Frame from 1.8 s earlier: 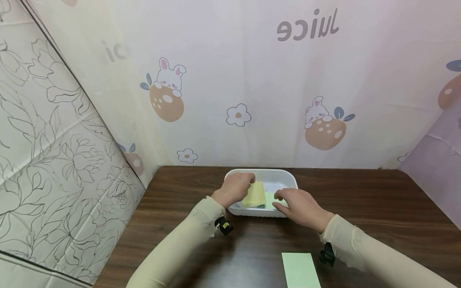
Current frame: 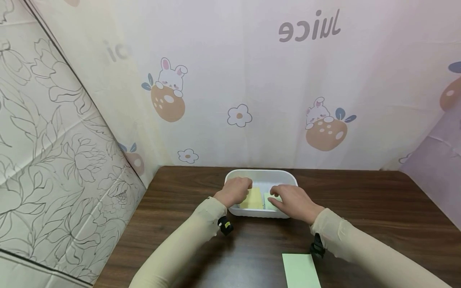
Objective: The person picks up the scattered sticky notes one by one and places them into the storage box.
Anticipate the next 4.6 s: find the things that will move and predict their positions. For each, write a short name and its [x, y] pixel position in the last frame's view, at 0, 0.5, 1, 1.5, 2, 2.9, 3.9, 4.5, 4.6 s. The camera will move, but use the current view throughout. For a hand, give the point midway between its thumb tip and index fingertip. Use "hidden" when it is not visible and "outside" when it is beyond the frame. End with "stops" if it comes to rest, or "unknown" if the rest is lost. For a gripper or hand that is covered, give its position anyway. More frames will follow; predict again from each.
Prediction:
left hand: [256, 192] [256, 196] [256, 196] [256, 197] [259, 191] [261, 192] [263, 202] [266, 208] [266, 209]
right hand: [278, 199] [277, 200] [278, 200] [277, 201] [278, 200] [278, 205] [284, 217] [284, 225] [285, 226]

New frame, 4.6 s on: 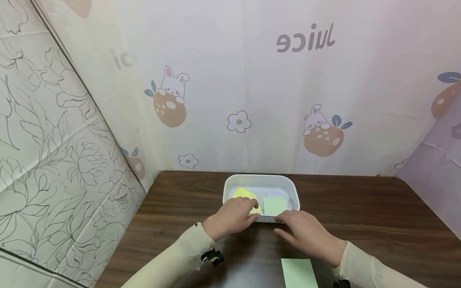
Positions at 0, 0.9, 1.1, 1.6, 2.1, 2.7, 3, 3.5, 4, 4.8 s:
light green sticky note pad: [299, 276] [299, 276] [299, 276] [299, 276] [299, 276] [299, 275] [300, 274] [302, 270] [302, 266] [305, 257]
left hand: [265, 213] [269, 227] [270, 231] [271, 237] [271, 238] [270, 239] [271, 240] [273, 241] [274, 239] [276, 235]
right hand: [283, 229] [288, 245] [290, 251] [297, 270] [300, 275] [300, 274] [300, 267] [299, 260] [298, 256] [303, 247]

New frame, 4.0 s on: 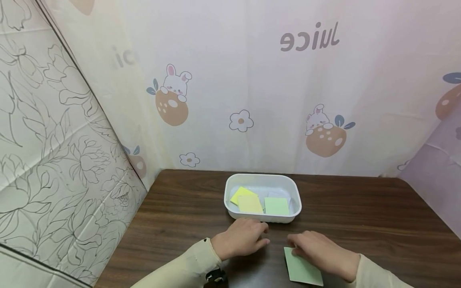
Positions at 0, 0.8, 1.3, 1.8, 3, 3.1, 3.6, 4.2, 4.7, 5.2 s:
light green sticky note pad: [303, 266] [307, 258] [307, 250] [308, 247] [305, 235] [304, 234] [302, 227] [297, 218] [292, 211] [289, 202]
left hand: [275, 239] [278, 236] [278, 234] [280, 231] [279, 222] [279, 221] [279, 216] [276, 211] [273, 205] [270, 200]
right hand: [300, 256] [305, 247] [305, 240] [306, 237] [304, 225] [304, 223] [303, 217] [299, 209] [295, 201] [292, 193]

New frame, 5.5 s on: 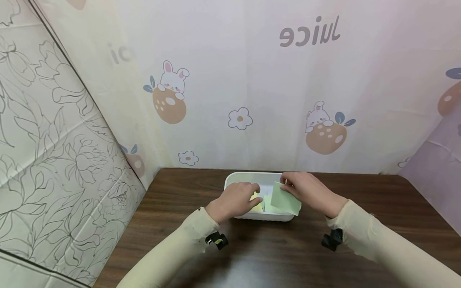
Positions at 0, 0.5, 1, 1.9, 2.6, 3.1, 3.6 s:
light green sticky note pad: [286, 198] [281, 193] [274, 192] [270, 196] [269, 198] stops
left hand: [267, 197] [263, 193] [260, 190] stops
right hand: [289, 189] [284, 182] [278, 181] [273, 187] [274, 189] [275, 191] [273, 193]

